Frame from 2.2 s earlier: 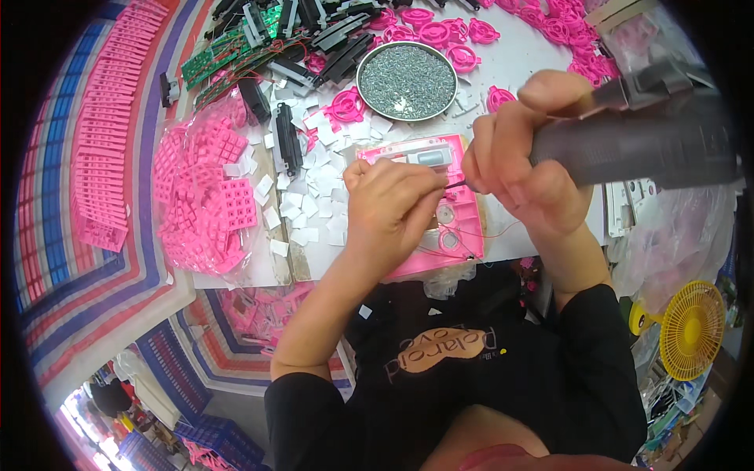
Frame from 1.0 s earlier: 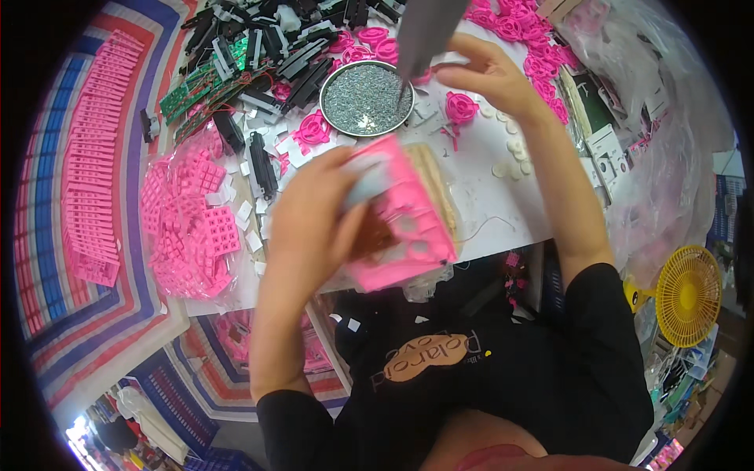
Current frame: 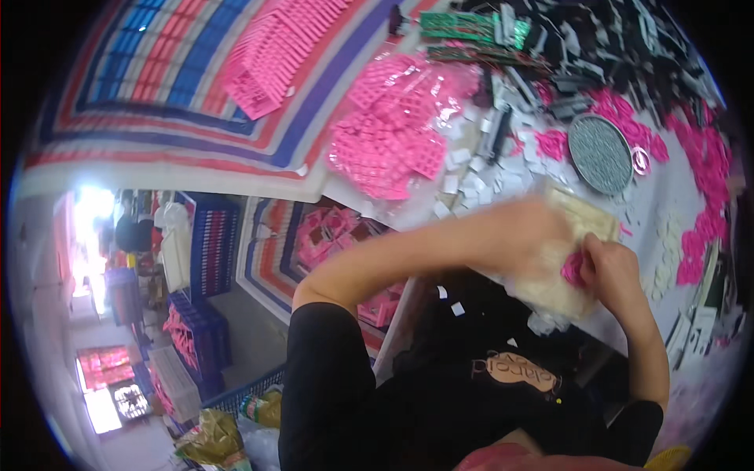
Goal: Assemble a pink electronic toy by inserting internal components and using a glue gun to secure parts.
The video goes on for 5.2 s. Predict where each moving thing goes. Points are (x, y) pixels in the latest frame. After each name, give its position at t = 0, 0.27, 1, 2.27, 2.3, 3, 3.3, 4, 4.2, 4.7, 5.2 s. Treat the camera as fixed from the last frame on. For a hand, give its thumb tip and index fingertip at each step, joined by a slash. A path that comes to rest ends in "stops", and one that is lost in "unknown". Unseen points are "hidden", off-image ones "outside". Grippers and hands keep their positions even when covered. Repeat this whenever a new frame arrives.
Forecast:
pink toy front panel: (253, 97) (253, 97) (190, 92) (551, 150) (553, 164) (564, 177) (558, 193) (544, 200) (539, 199) (548, 192) (586, 199)
Hello Kitty printed card: hidden hidden hidden (526, 215) (531, 227) (529, 210) (548, 213) (540, 218) (535, 214) (543, 206) hidden
left hand: (536, 259)/(558, 216) (288, 42)/(246, 64) (217, 85)/(214, 88) (475, 185)/(521, 198) (476, 192)/(517, 208) (525, 227)/(492, 141) (533, 227)/(508, 154) (498, 167)/(488, 145) (469, 151)/(492, 156) (479, 180)/(501, 200) (545, 191)/(553, 177)
right hand: (589, 261)/(590, 255) (582, 264)/(586, 257) (649, 234)/(657, 225) (561, 257)/(585, 205) (585, 241)/(624, 187) (593, 237)/(580, 206) (585, 260)/(577, 214) (567, 282)/(566, 212) (557, 290)/(562, 226) (559, 289)/(567, 238) (604, 255)/(611, 215)

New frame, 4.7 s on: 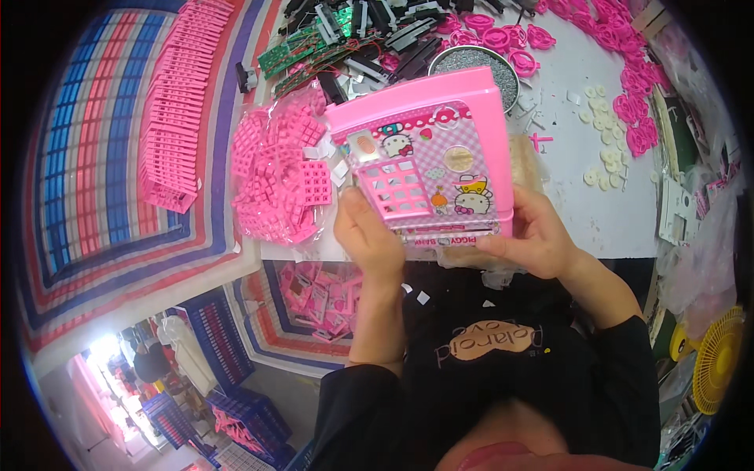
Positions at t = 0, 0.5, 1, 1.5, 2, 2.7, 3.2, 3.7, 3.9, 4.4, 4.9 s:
grey electric screwdriver: (581, 10) (581, 10) (581, 10) (581, 10) (581, 10) (581, 10) (581, 10) (578, 30) (576, 37) (572, 55) (656, 185)
pink toy front panel: (426, 155) (469, 138) (483, 199) (485, 193) stops
left hand: (346, 189)/(383, 191) (397, 166)/(402, 146) (425, 237)/(452, 215) (487, 250)/(497, 219) (510, 214)/(511, 191) (484, 229)/(495, 201) (484, 230)/(494, 195) (475, 91)/(470, 80) (475, 84)/(466, 83) (472, 85)/(468, 83) (507, 222)/(508, 213)
right hand: (482, 242)/(466, 188) (525, 178)/(509, 136) (517, 214)/(503, 159) (605, 162)/(606, 146) (569, 138)/(568, 126) (518, 197)/(522, 188) (509, 203)/(513, 197) (510, 201)/(518, 196) (554, 146)/(564, 125) (602, 19)/outside (591, 221)/(584, 169)

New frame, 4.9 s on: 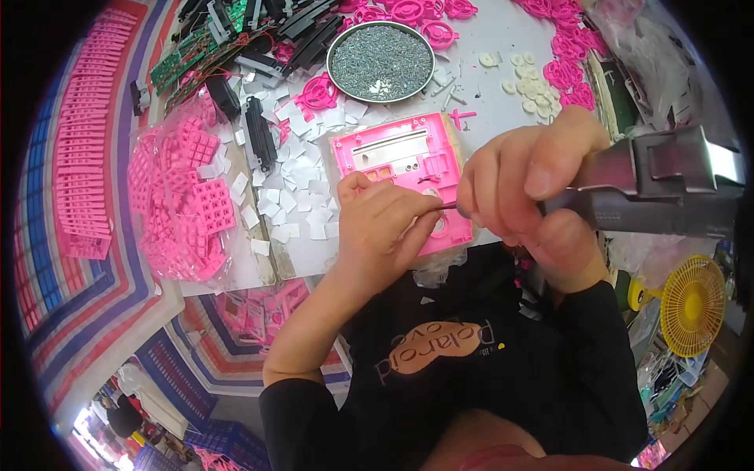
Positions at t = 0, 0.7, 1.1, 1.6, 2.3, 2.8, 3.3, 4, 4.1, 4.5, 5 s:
grey electric screwdriver: (648, 188) (558, 172) (546, 94) (572, 21) outside hidden hidden hidden hidden hidden hidden
pink button keypad: (213, 205) (213, 205) (213, 205) (246, 229) (407, 244) (377, 196) (376, 187) (370, 191) stops
brown and green circuit board with wires: hidden hidden hidden hidden hidden hidden hidden (139, 54) (103, 58) (230, 107) (282, 205)
left hand: (433, 215)/(433, 207) (426, 224)/(424, 212) (389, 206)/(389, 193) (236, 229)/(227, 222) (393, 273)/(365, 243) (333, 260)/(318, 238) (147, 88)/(145, 91) (144, 47)/(138, 54) (114, 50)/(112, 52) (195, 129)/(180, 94) (277, 214)/(289, 185)
right hand: (557, 239)/(539, 161) (427, 205)/(443, 184) (493, 153)/(471, 115) (524, 47)/(540, 6) (414, 243)/(402, 224) (366, 190)/(354, 168) (409, 279)/(373, 204) (410, 269)/(367, 211) (406, 267)/(364, 216) (270, 101)/(248, 92) (367, 119)/(342, 133)

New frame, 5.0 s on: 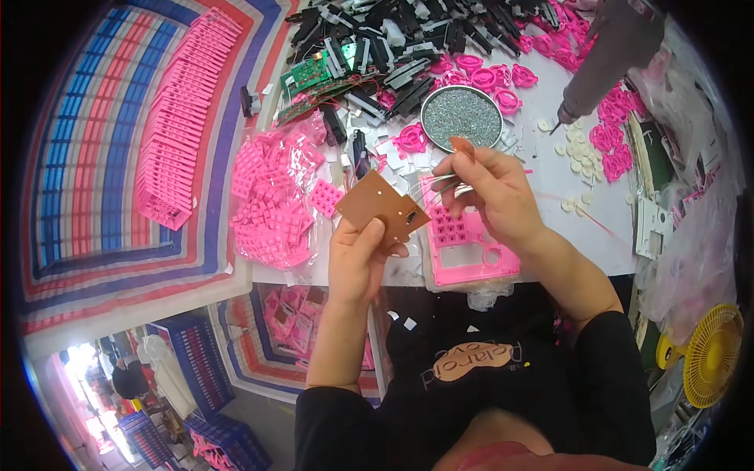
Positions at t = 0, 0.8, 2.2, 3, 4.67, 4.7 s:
grey electric screwdriver: (613, 53) (613, 53) (613, 53) hidden (497, 72) (496, 73)
brown and green circuit board with wires: (382, 212) (386, 243) (456, 223) stops
left hand: (374, 219)/(386, 201) (385, 254)/(395, 238) (427, 316)/(416, 271) (455, 277)/(451, 240) (454, 243)/(454, 238) (455, 243)/(456, 237)
right hand: (455, 161)/(435, 168) (550, 203)/(536, 212) (457, 212)/(445, 194) (468, 265)/(459, 227) outside (501, 6)/outside

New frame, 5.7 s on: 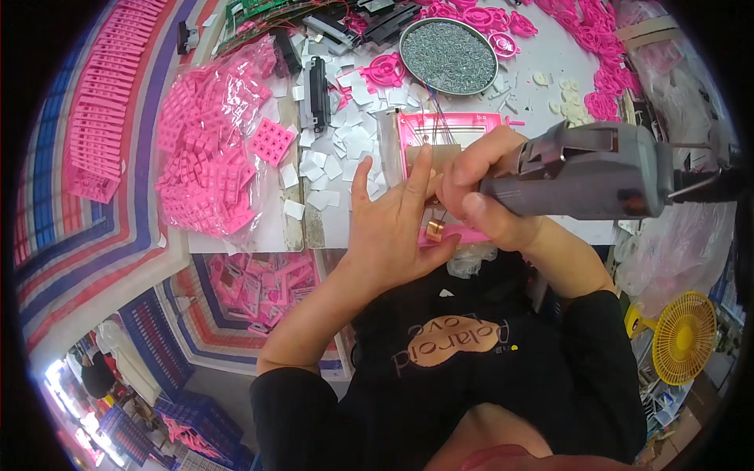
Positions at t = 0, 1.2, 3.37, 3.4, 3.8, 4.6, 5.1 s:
grey electric screwdriver: (577, 174) (647, 118) (617, 148) (616, 147) (553, 96) (627, 41) (627, 41)
left hand: (450, 232)/(423, 142) (449, 39)/(436, 37) (446, 191)/(443, 179) (445, 192)/(441, 177) (370, 189)/(383, 175) (384, 240)/(388, 229) (419, 220)/(416, 213)
right hand: (448, 204)/(456, 173) (585, 122)/(574, 86) (516, 168)/(510, 129) (514, 168)/(508, 128) (420, 135)/(428, 113) (439, 219)/(435, 204) (445, 210)/(436, 199)

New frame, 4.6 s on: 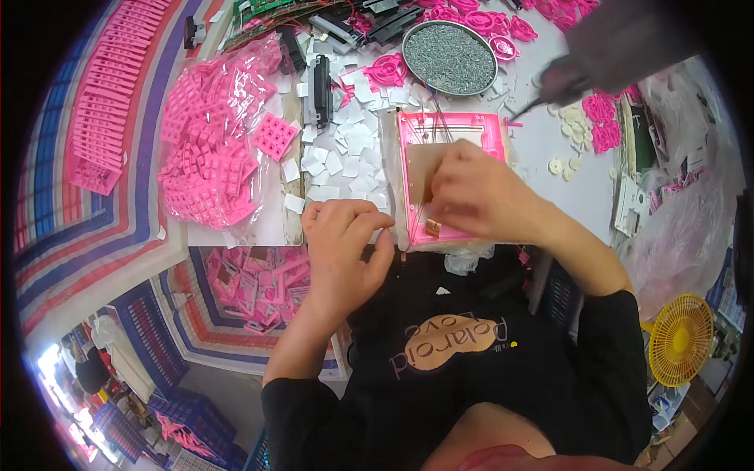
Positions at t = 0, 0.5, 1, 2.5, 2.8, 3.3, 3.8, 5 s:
left hand: (383, 235)/(388, 224) (418, 216)/(415, 210) (425, 229)/(423, 220) (426, 220)/(426, 217) (431, 216)/(432, 210) (427, 203)/(431, 184) (425, 208)/(432, 198) (404, 167)/(402, 166)
right hand: (438, 215)/(435, 200) (445, 207)/(436, 196) (442, 212)/(431, 198) (449, 222)/(449, 208) (453, 215)/(453, 206) (450, 227)/(444, 210) (446, 232)/(440, 219) (448, 248)/(428, 219)

